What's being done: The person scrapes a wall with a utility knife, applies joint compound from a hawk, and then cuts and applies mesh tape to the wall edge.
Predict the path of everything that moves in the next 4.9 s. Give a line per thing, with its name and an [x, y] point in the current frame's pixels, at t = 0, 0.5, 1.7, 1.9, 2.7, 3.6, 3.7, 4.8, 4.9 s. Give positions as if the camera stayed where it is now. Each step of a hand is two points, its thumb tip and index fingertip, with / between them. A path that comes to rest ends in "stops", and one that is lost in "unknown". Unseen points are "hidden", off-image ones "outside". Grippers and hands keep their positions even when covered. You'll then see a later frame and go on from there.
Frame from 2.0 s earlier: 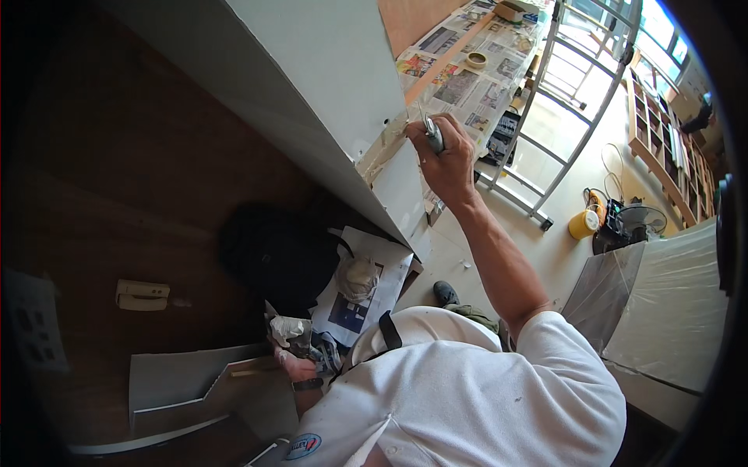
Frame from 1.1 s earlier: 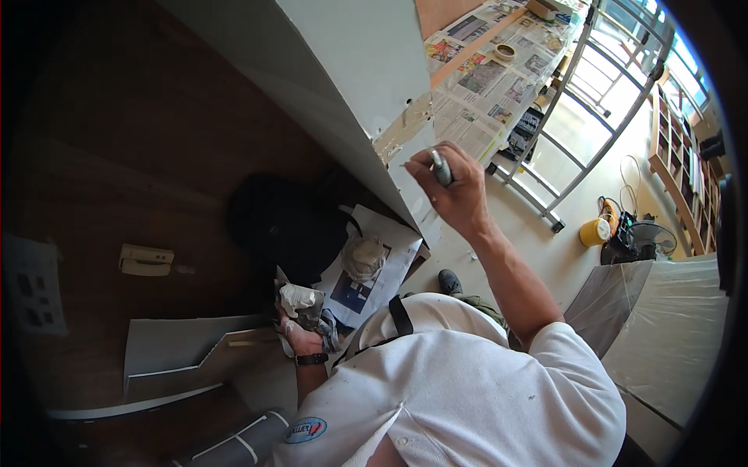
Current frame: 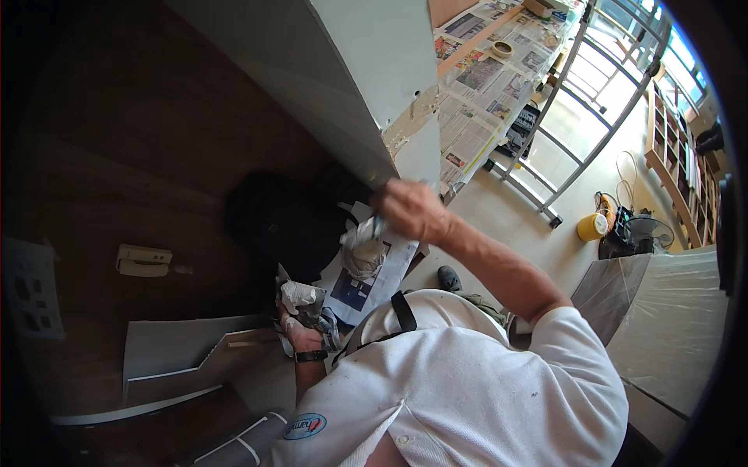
utility knife: [374, 225] [494, 179] [452, 93] [452, 94] [473, 102] [447, 136] [445, 139] [433, 144] [432, 146]
right hand: [389, 218]/[380, 205] [482, 180]/[486, 172] [433, 99]/[434, 105] [434, 101]/[435, 109] [442, 97]/[443, 99] [430, 140]/[424, 126] [433, 144]/[424, 131] [427, 149]/[428, 155] [427, 154]/[429, 157]

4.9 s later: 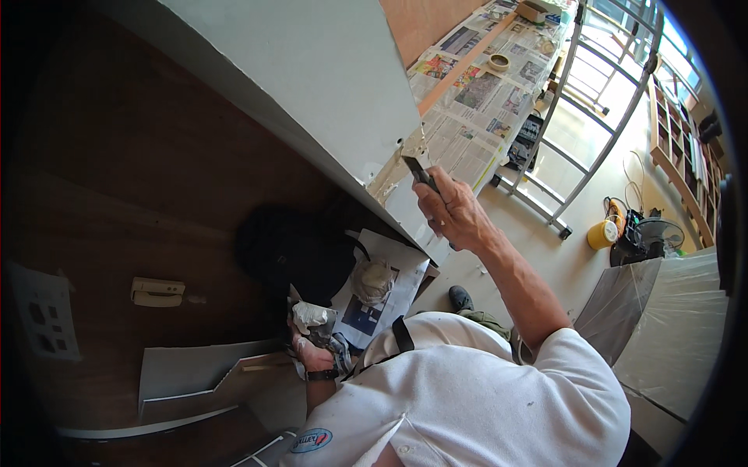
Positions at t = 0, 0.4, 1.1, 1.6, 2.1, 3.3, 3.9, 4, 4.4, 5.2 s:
utility knife: [425, 181] [426, 180] [417, 176] [435, 176] [431, 214] [440, 161] [450, 151] [444, 149] [426, 171] [421, 168]
right hand: [420, 189]/[423, 192] [422, 191]/[427, 190] [413, 185]/[413, 177] [411, 183]/[419, 167] [422, 204]/[424, 195] [410, 160]/[415, 157] [425, 144]/[430, 140] [422, 144]/[428, 139] [408, 166]/[418, 162] [406, 167]/[413, 162]

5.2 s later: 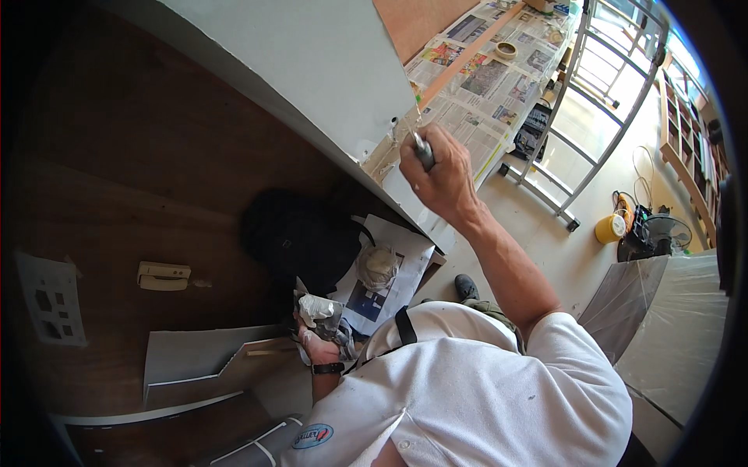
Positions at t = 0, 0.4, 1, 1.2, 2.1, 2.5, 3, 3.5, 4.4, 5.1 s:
utility knife: [423, 152] [423, 177] [421, 187] [428, 177] [425, 157] [446, 161] [427, 161] [434, 176] [412, 179] [420, 212]
right hand: [408, 151]/[415, 146] [402, 173]/[407, 166] [419, 192]/[412, 188] [424, 186]/[422, 175] [431, 165]/[424, 158] [421, 168]/[426, 160] [404, 164]/[414, 161] [412, 180]/[419, 171] [392, 178]/[401, 176] [392, 209]/[399, 206]

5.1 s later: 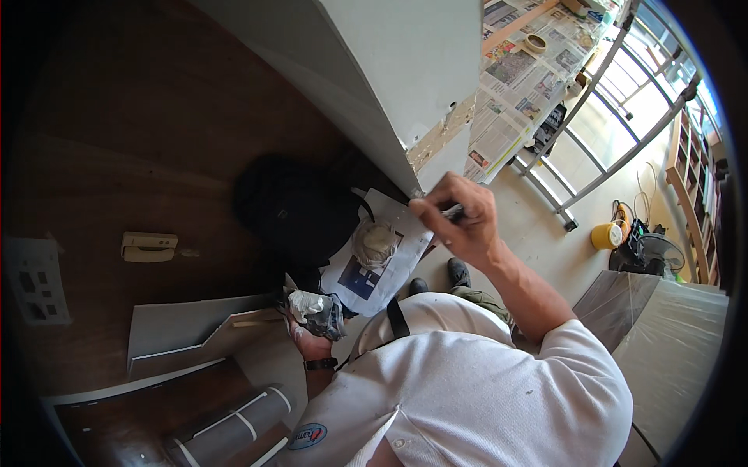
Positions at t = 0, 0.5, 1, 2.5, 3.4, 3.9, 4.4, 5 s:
utility knife: [452, 212] [477, 173] [476, 194] [430, 206] [432, 221] [408, 250] [490, 165] [489, 168]
putty knives with joint compound and rag: [312, 311] [312, 295] [313, 292] [291, 287] [298, 281] [296, 283] [294, 278] [317, 280]
left hand: [286, 307]/[298, 295] [285, 290]/[298, 281] [285, 287]/[299, 276] [263, 280]/[278, 269] [270, 275]/[285, 263] [269, 276]/[283, 265] [269, 272]/[282, 260] [290, 287]/[300, 271]
right hand: [421, 205]/[429, 202] [440, 159]/[450, 160] [487, 150]/[464, 139] [436, 163]/[430, 175] [439, 178]/[428, 186] [400, 216]/[396, 215] [486, 185]/[491, 146] [512, 170]/[483, 144]

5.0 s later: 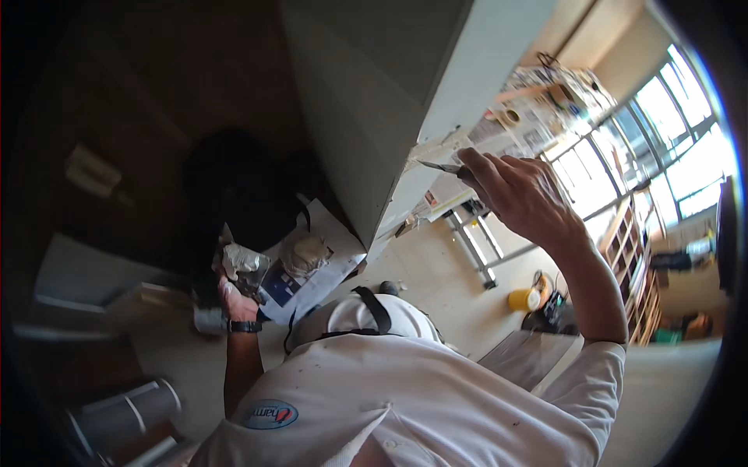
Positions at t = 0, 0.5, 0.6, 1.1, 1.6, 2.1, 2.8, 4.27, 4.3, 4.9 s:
utility knife: [460, 173] [432, 155] [432, 151] [430, 152] [436, 148] [441, 153] [457, 142] [457, 145] [456, 144] [535, 156]
putty knives with joint compound and rag: [244, 265] [293, 321] [296, 325] [297, 314] [296, 310] [292, 344] [298, 312] [290, 284] [291, 286] [287, 306]
left hand: [217, 264]/[230, 252] [264, 330]/[267, 313] [268, 335]/[269, 318] [268, 324]/[271, 305] [268, 321]/[271, 303] [266, 356]/[263, 338] [272, 321]/[272, 304] [259, 289]/[267, 273] [261, 291]/[268, 275] [260, 307]/[269, 296]
right hand: [476, 181]/[463, 152] [466, 154]/[452, 133] [466, 149]/[451, 130] [464, 153]/[456, 134] [479, 143]/[460, 128] [475, 152]/[466, 137] [488, 142]/[484, 130] [485, 143]/[486, 134] [486, 142]/[487, 133] [537, 167]/[539, 159]

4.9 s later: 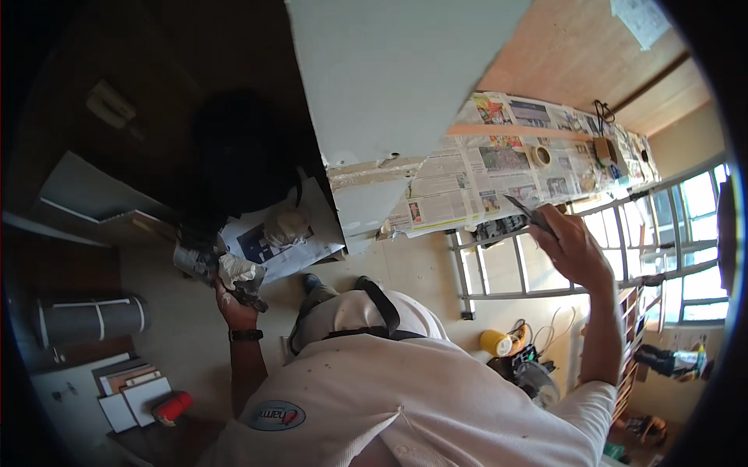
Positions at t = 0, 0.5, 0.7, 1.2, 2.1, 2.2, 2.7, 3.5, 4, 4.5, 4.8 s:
utility knife: [536, 218] [441, 190] [432, 194] [432, 206] [314, 263] [308, 274] [297, 347] [281, 358] [338, 307] [406, 177] [392, 167]
putty knives with joint compound and rag: [240, 276] [222, 249] [214, 263] [210, 271] [204, 218] [205, 217] [206, 238] [213, 254] [217, 216] [215, 233] [226, 252]
left hand: [215, 268]/[226, 261] [198, 237]/[214, 227] [184, 250]/[202, 237] [183, 259]/[199, 249] [188, 193]/[207, 192] [187, 195]/[205, 194] [191, 213]/[208, 214] [200, 228]/[218, 233] [199, 193]/[217, 192] [191, 222]/[207, 216] [198, 242]/[215, 233]
right hand: [533, 232]/[540, 224] [417, 208]/[416, 187] [408, 207]/[403, 189] [407, 217]/[415, 169] [282, 254]/[310, 225] [277, 268]/[300, 243] [294, 339]/[298, 340] [282, 361]/[277, 360] [326, 328]/[327, 322] [408, 211]/[431, 198] [397, 195]/[417, 176]

